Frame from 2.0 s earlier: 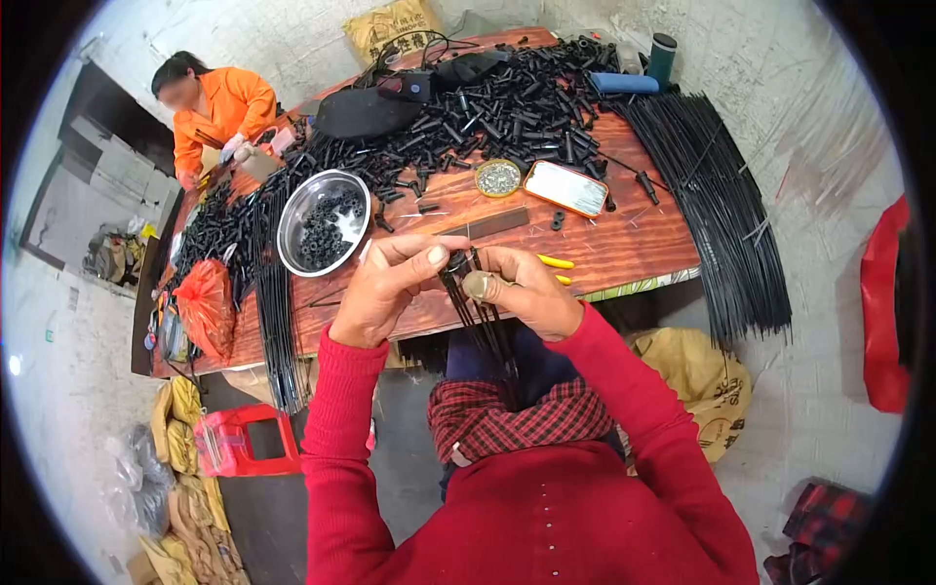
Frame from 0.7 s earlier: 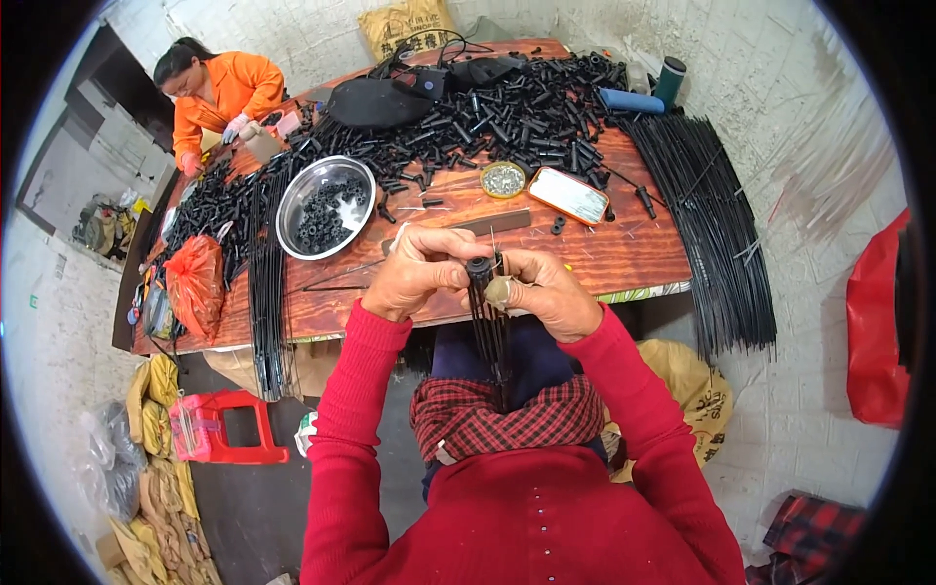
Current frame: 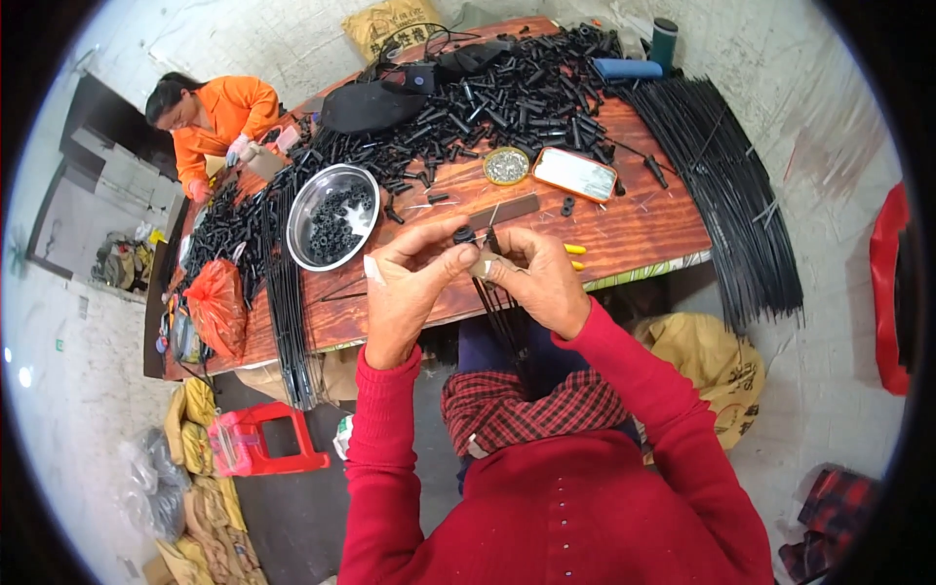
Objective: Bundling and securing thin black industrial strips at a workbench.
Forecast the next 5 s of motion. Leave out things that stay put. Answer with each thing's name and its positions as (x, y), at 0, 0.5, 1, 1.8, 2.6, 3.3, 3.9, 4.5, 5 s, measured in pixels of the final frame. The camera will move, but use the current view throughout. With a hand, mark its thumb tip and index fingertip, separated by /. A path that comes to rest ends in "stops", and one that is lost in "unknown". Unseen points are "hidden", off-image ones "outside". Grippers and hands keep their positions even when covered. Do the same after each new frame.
bundle of thin black ribs with a plastic hub: (500, 312) (499, 310) (502, 311) (491, 311) (472, 304) (488, 309) (501, 320) (484, 319) (476, 323)
yellow-handled cutting pliers: (575, 256) (575, 256) (575, 256) (575, 256) (575, 256) (575, 256) (575, 256) (575, 256) (531, 253)
thin silver metal wire: (493, 218) (477, 224) (476, 222) (464, 223) (450, 262) (478, 252) (470, 252) (463, 253) (454, 259)
left hand: (471, 254)/(463, 222) (459, 252)/(457, 221) (461, 243)/(452, 211) (466, 248)/(462, 213) (447, 255)/(456, 217) (475, 246)/(475, 238) (478, 247)/(478, 237) (453, 247)/(465, 240) (426, 254)/(462, 242)
right hand: (475, 263)/(480, 261) (463, 268)/(469, 268) (477, 262)/(493, 265) (477, 271)/(502, 264) (479, 294)/(467, 334) (491, 271)/(503, 239) (495, 250)/(504, 245) (524, 258)/(522, 255) (552, 268)/(561, 252)

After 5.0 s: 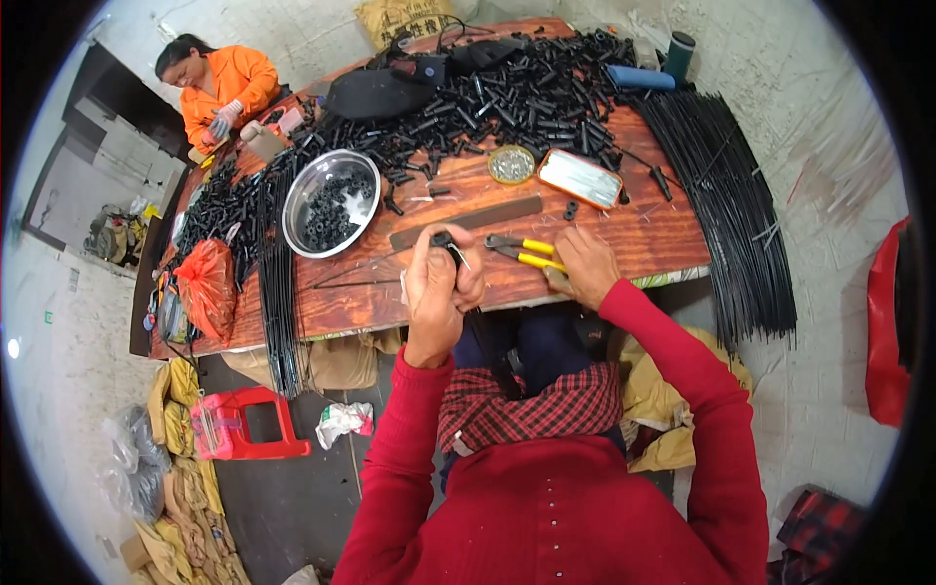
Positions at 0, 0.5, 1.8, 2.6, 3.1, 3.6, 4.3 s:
bundle of thin black ribs with a plastic hub: (477, 322) (477, 326) (491, 335) (486, 332) (489, 340) (498, 340) (500, 330)
yellow-handled cutting pliers: (532, 253) (557, 243) (568, 298) (560, 277) (563, 299) (579, 303) (574, 275)
thin silver metal wire: (459, 254) (463, 256) (496, 268) (488, 255) (495, 269) (512, 271) (512, 266)
left hand: (432, 247)/(468, 237) (446, 254)/(466, 247) (474, 267)/(496, 235) (478, 266)/(495, 228) (479, 279)/(511, 242) (497, 277)/(528, 240) (494, 261)/(525, 232)
right hand: (552, 269)/(562, 255) (582, 279)/(574, 293) (599, 287)/(619, 332) (596, 297)/(590, 274) (605, 280)/(596, 338) (617, 261)/(604, 359) (603, 314)/(590, 303)

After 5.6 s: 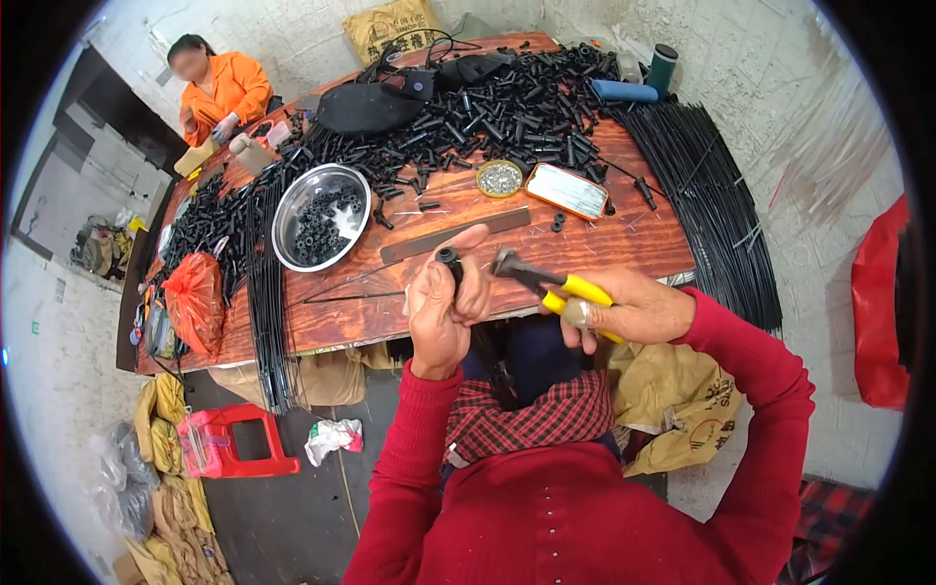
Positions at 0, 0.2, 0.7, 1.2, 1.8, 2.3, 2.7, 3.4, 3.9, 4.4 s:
bundle of thin black ribs with a plastic hub: (481, 336) (465, 334) (455, 314) (437, 292) (436, 291) (437, 288) (440, 284) (452, 284) (468, 299) (477, 330)
yellow-handled cutting pliers: (559, 288) (573, 260) (512, 193) (492, 182) (492, 177) (493, 174) (492, 178) (510, 153) (504, 179) (506, 218)
left hand: (428, 263)/(477, 227) (404, 261)/(441, 235) (408, 253)/(438, 255) (395, 239)/(425, 240) (394, 237)/(425, 236) (392, 236)/(424, 236) (396, 233)/(428, 233) (410, 226)/(442, 222) (448, 227)/(464, 219) (471, 255)/(468, 245)
right hand: (570, 310)/(553, 315) (570, 287)/(564, 282) (515, 206)/(523, 201) (501, 189)/(507, 182) (503, 179)/(502, 175) (505, 180)/(500, 172) (508, 179)/(505, 175) (507, 171)/(510, 172) (491, 198)/(490, 207) (482, 242)/(486, 254)

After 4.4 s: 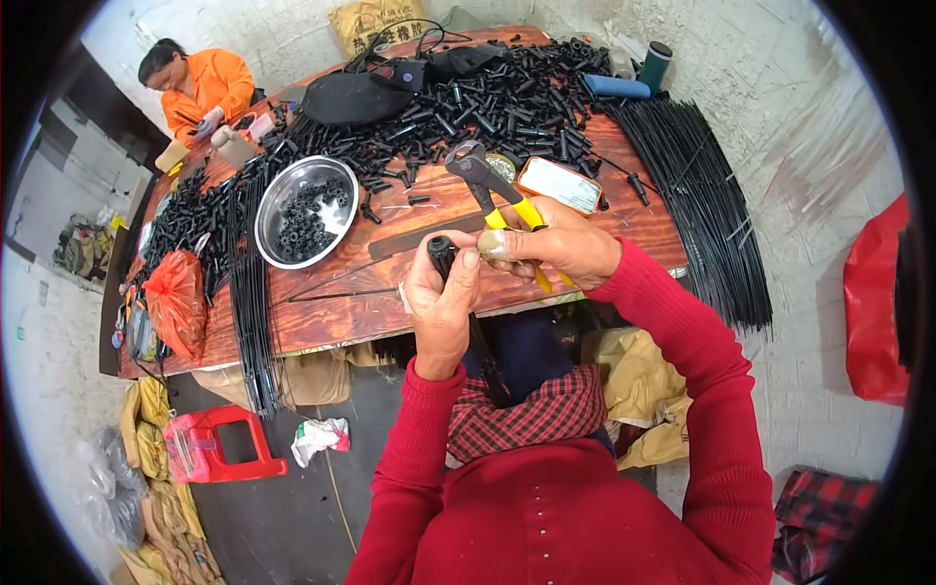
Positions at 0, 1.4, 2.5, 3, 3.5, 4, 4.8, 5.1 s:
bundle of thin black ribs with a plastic hub: (477, 331) (481, 329) (489, 322) stops
yellow-handled cutting pliers: (509, 215) (522, 232) (515, 224) (519, 224) (522, 222) (519, 222) (523, 222) (494, 230)
left hand: (470, 253)/(467, 242) (468, 253)/(473, 248) (455, 249)/(471, 226) (455, 247)/(477, 218) (458, 250)/(479, 219) (455, 252)/(477, 220) (462, 251)/(479, 220) (462, 245)/(465, 207)
right hand: (485, 240)/(487, 252) (506, 264)/(497, 230) (487, 242)/(483, 238) (491, 237)/(483, 244) (493, 235)/(486, 243) (493, 234)/(484, 248) (493, 236)/(480, 242) (486, 235)/(488, 216)

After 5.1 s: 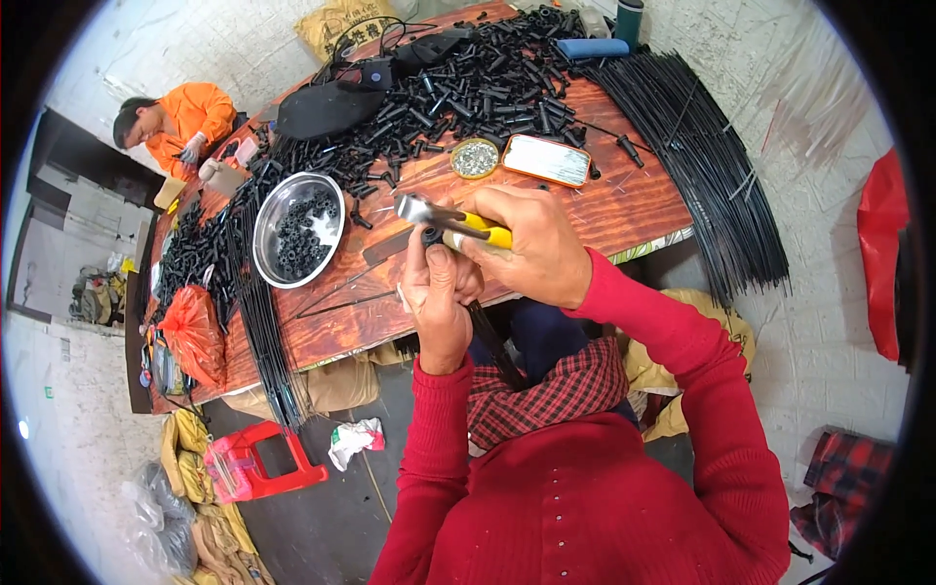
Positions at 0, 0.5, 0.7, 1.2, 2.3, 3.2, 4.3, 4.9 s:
bundle of thin black ribs with a plastic hub: (480, 317) (483, 315) (482, 317) (492, 318) (481, 322) (495, 329) (489, 261) (509, 274)
yellow-handled cutting pliers: (468, 225) (540, 252) (536, 248) (553, 242) (521, 250) (555, 248) (536, 232) (536, 243)
left hand: (435, 248)/(437, 206) (433, 246)/(451, 201) (440, 252)/(457, 208) (444, 248)/(465, 215) (426, 242)/(456, 206) (448, 258)/(482, 234) (513, 303)/(511, 297) (502, 287)/(504, 270)
right hand: (459, 233)/(460, 212) (525, 269)/(534, 280) (524, 270)/(537, 280) (525, 263)/(540, 279) (523, 267)/(545, 274) (547, 267)/(568, 256) (553, 240)/(544, 211) (540, 340)/(526, 317)

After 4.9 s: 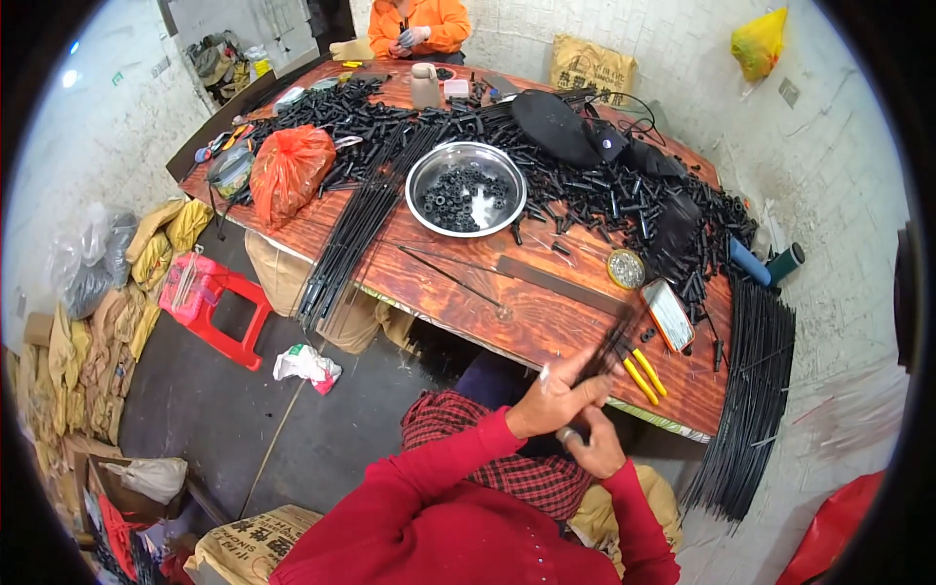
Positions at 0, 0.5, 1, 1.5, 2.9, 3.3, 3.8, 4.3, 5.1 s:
bundle of thin black ribs with a plastic hub: (600, 369) (551, 299) (520, 311) (505, 288) (510, 291) (551, 315) (450, 224) (365, 220) (369, 221)
left hand: (604, 375)/(613, 365) (570, 347)/(580, 333) (538, 318)/(540, 325) (545, 333)/(544, 279) (540, 346)/(541, 283) (564, 396)/(585, 346) (443, 301)/(442, 281) (352, 231)/(332, 222) (345, 242)/(337, 222)
right hand: (566, 430)/(571, 405) (547, 434)/(548, 435) (552, 400)/(527, 402) (569, 392)/(540, 392) (539, 414)/(536, 392) (545, 433)/(530, 424) (526, 408)/(514, 395) (542, 417)/(532, 417) (536, 429)/(528, 430)

